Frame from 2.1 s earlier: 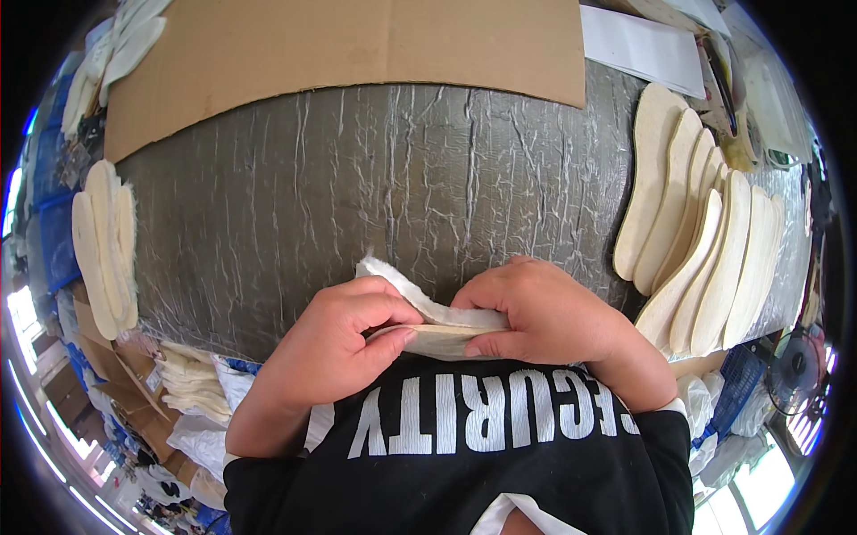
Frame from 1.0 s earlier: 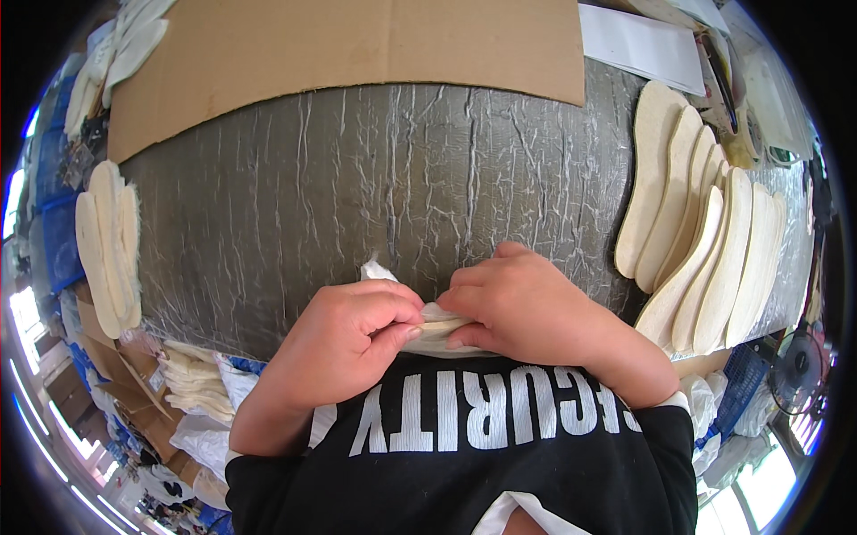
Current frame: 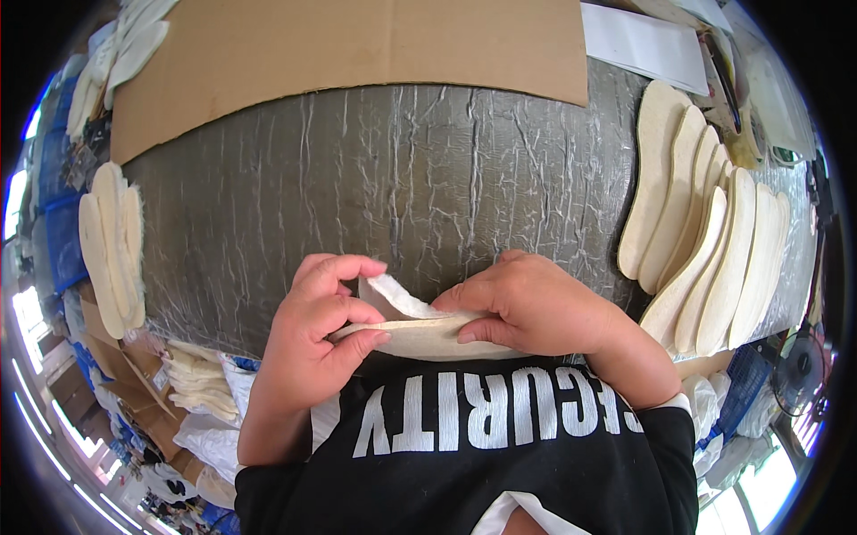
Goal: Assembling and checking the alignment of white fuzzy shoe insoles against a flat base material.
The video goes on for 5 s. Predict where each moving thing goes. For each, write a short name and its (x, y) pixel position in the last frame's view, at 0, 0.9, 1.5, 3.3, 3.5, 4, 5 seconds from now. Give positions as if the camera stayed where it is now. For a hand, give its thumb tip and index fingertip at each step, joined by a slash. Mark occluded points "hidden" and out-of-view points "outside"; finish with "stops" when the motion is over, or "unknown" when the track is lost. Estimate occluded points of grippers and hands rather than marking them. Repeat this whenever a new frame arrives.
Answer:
white fuzzy insole with cream base: (445, 332) (445, 325) (436, 333) (444, 321) (444, 325) (422, 328) (442, 343)
left hand: (383, 332)/(374, 321) (382, 331)/(389, 314) (368, 309)/(367, 311) (377, 341)/(374, 303) (374, 325)/(375, 302) (387, 343)/(379, 313) (420, 310)/(415, 324)
right hand: (462, 341)/(437, 310) (461, 336)/(448, 298) (456, 348)/(454, 332) (469, 312)/(454, 293) (469, 318)/(451, 303) (425, 338)/(416, 306) (447, 338)/(443, 329)

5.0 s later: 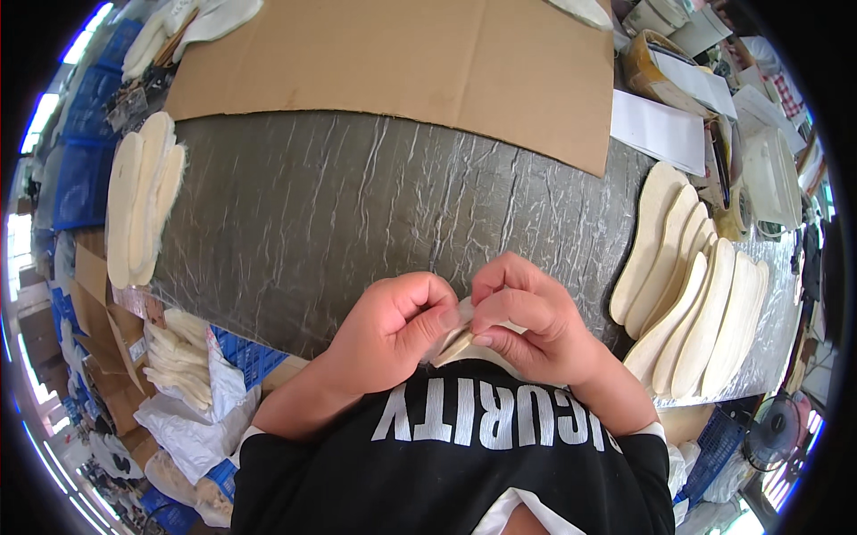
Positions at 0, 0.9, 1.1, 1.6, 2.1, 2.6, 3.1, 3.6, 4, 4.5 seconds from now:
white fuzzy insole with cream base: (469, 345) (518, 339) (498, 326) (482, 351) (473, 355) (474, 354) (461, 353) (462, 356) (464, 356) (460, 361)
left hand: (456, 313)/(445, 327) (473, 308)/(478, 281) (415, 270)/(411, 258) (425, 342)/(427, 322) (435, 347)/(437, 337) (442, 352)/(444, 344) (439, 337)/(436, 335) (437, 339)/(434, 341) (440, 349)/(441, 350) (435, 358)/(439, 353)
right hand: (471, 343)/(474, 330) (454, 239)/(434, 258) (496, 278)/(441, 279) (496, 362)/(445, 329) (483, 359)/(438, 327) (465, 331)/(465, 340) (468, 343)/(471, 326) (467, 346)/(469, 333) (477, 371)/(474, 342) (471, 362)/(478, 351)

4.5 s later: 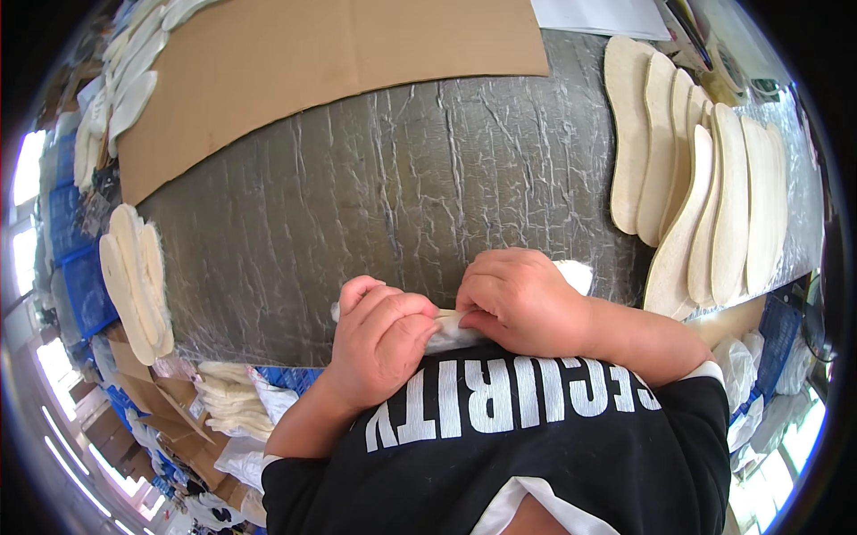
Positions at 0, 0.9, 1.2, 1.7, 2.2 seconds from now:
white fuzzy insole with cream base: (455, 328) (442, 323) (447, 322) (457, 323) (478, 310)
left hand: (430, 331)/(427, 326) (421, 329)/(409, 329) (402, 335)/(374, 305) (387, 321)/(373, 298) (471, 351)/(440, 303)
right hand: (469, 324)/(472, 311) (453, 331)/(460, 310) (466, 322)/(467, 313) (469, 322)/(472, 311) (484, 303)/(473, 300)

